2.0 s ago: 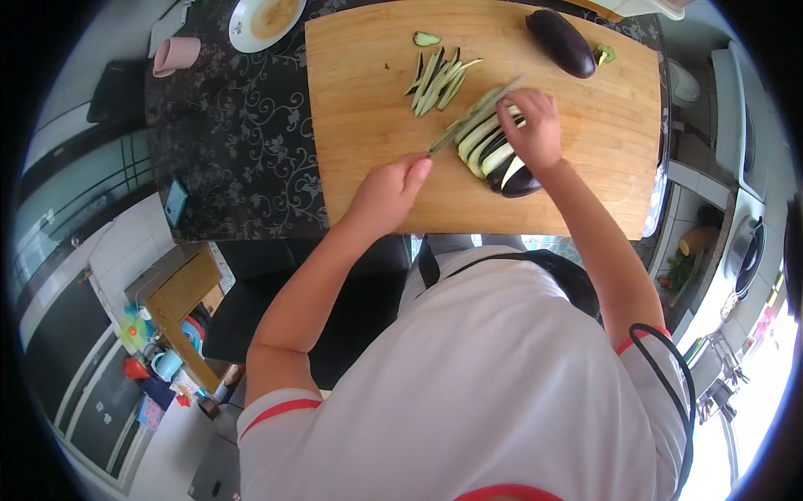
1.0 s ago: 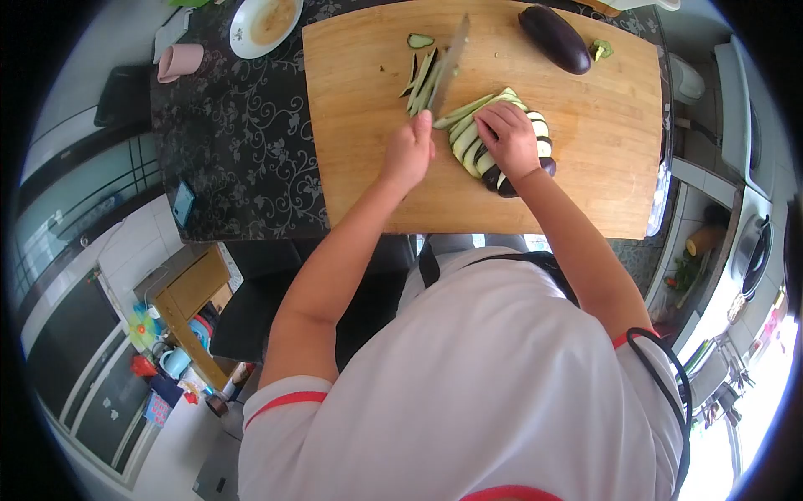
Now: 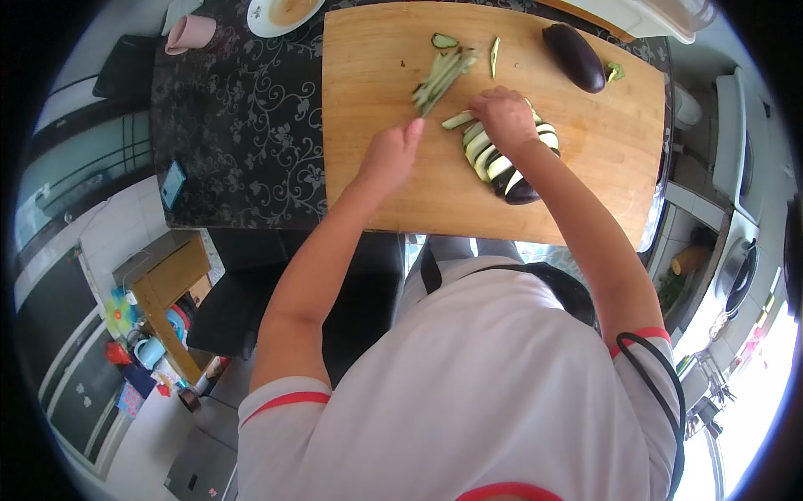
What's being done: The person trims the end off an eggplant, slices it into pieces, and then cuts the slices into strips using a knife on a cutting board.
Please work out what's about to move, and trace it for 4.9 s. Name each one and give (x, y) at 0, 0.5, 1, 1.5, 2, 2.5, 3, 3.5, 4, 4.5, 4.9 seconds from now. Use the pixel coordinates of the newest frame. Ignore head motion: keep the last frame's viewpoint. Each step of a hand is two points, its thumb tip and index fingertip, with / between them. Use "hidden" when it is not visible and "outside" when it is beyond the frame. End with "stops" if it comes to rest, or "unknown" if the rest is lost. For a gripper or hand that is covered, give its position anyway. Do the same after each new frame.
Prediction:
cleaver with black handle: (444, 85) (435, 90) (438, 106) (450, 102) (489, 90) (444, 99) (457, 107) (487, 101) (406, 70) (388, 54) (439, 92)
pile of eggplant strips: (440, 78) (421, 75) stops
left hand: (420, 122)/(415, 141) (393, 141)/(394, 164) (397, 149)/(393, 174) (398, 131)/(383, 157) (448, 121)/(432, 141) (406, 138)/(400, 158) (409, 138)/(395, 162) (448, 132)/(433, 142) (369, 109)/(389, 152) (355, 82)/(379, 122) (394, 140)/(399, 170)
right hand: (479, 112)/(476, 107) (484, 79)/(475, 66) (484, 108)/(470, 100) (487, 108)/(476, 104) (489, 112)/(479, 107) (491, 107)/(479, 99) (490, 111)/(478, 104) (493, 116)/(489, 114) (451, 54)/(450, 53) (463, 60)/(449, 62) (513, 53)/(511, 48)

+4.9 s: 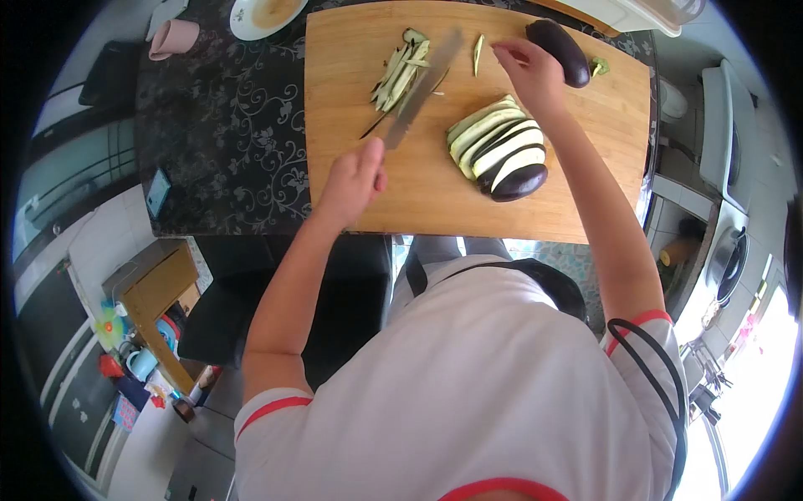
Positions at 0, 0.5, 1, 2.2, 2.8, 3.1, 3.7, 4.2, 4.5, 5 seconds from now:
cleaver with black handle: (423, 90) (484, 132) (498, 111) (505, 113) (488, 119) (486, 137) (504, 118) (500, 134) (491, 136) (484, 114)
left hand: (378, 140)/(384, 170) (441, 168)/(428, 160) (453, 143)/(441, 148) (466, 142)/(449, 150) (439, 155)/(431, 161) (442, 171)/(428, 172) (463, 147)/(447, 154) (454, 166)/(439, 170) (447, 169)/(432, 175) (450, 147)/(437, 161)
right hand: (497, 50)/(495, 44) (491, 136)/(491, 127) (490, 131)/(490, 121) (491, 132)/(492, 124) stops

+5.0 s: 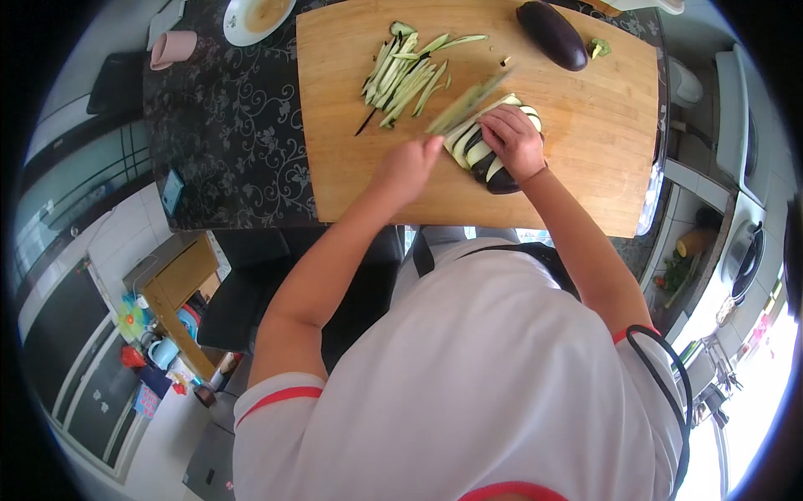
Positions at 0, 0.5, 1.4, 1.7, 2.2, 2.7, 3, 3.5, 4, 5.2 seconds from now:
cleaver with black handle: (474, 103) (488, 128) (466, 76) (490, 116) (481, 133) (465, 95) (434, 58) (485, 140) (510, 115) (488, 137)
left hand: (439, 139)/(430, 152) (438, 166)/(429, 166) (432, 118)/(425, 133) (442, 155)/(433, 169) (436, 173)/(422, 174) (430, 135)/(421, 148) (401, 113)/(401, 137) (442, 180)/(427, 180) (470, 147)/(453, 156) (440, 173)/(431, 176)

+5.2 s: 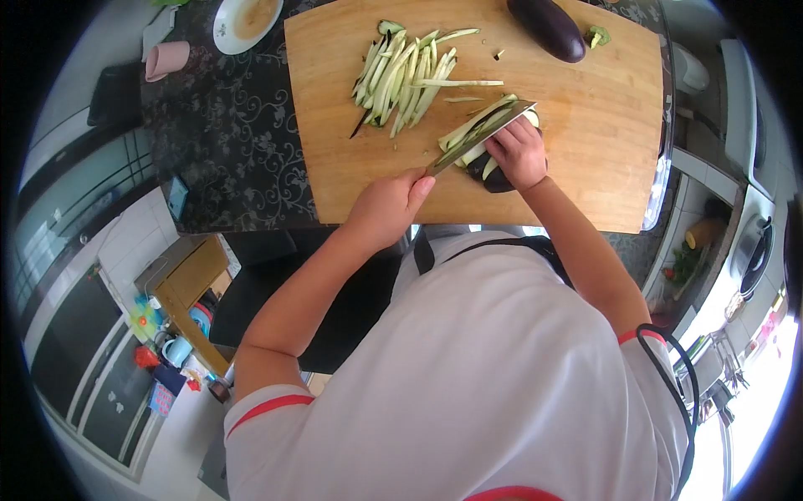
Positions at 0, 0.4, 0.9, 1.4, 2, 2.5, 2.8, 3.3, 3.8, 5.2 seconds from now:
cleaver with black handle: (481, 138) (501, 116) (464, 106) (467, 151) (462, 100) (503, 131) (510, 116) (459, 84) (476, 151) (501, 135)
left hand: (430, 178)/(423, 179) (458, 153)/(444, 156) (419, 156)/(414, 166) (420, 196)/(410, 191) (430, 153)/(425, 169) (455, 165)/(443, 172) (470, 149)/(451, 161) (424, 138)/(418, 158) (431, 196)/(421, 194) (460, 173)/(445, 178)

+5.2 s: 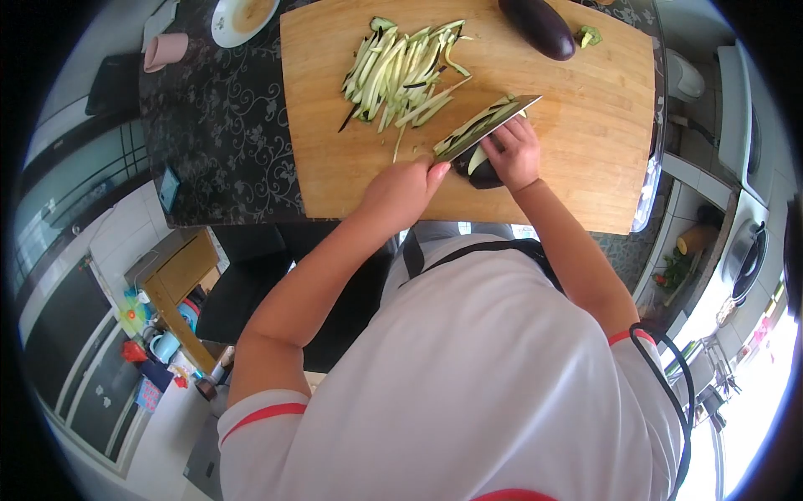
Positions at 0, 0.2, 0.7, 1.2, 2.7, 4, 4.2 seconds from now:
cleaver with black handle: (487, 129) (505, 112) (475, 111) (453, 137) (479, 99) (485, 142) (501, 124)
left hand: (445, 166)/(430, 172) (464, 148)/(449, 156) (425, 156)/(418, 162) (411, 181)/(408, 181) (447, 136)/(439, 155) (437, 178)/(426, 177) (456, 154)/(441, 162)

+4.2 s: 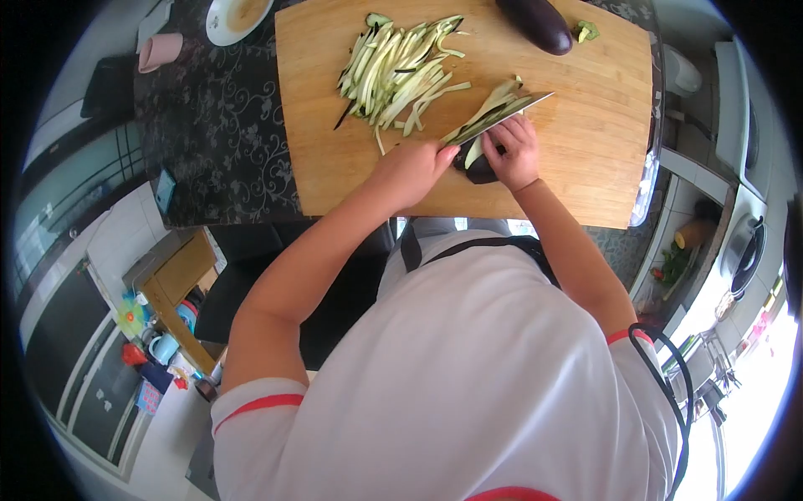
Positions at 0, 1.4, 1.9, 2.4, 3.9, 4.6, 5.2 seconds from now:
cleaver with black handle: (498, 119) (489, 141) (504, 128) (463, 146) (470, 87) (496, 134) (438, 89)
left hand: (454, 149)/(438, 157) (442, 176)/(429, 179) (462, 161)/(442, 169) (417, 183)/(408, 183) (421, 133)/(420, 140) (449, 166)/(438, 167) (395, 131)/(393, 139)
right hand: (486, 133)/(488, 126) (491, 143)/(493, 136) (491, 140)/(493, 135) (490, 136)/(491, 130) (486, 141)/(490, 138) (488, 143)/(492, 138) (478, 183)/(478, 147)

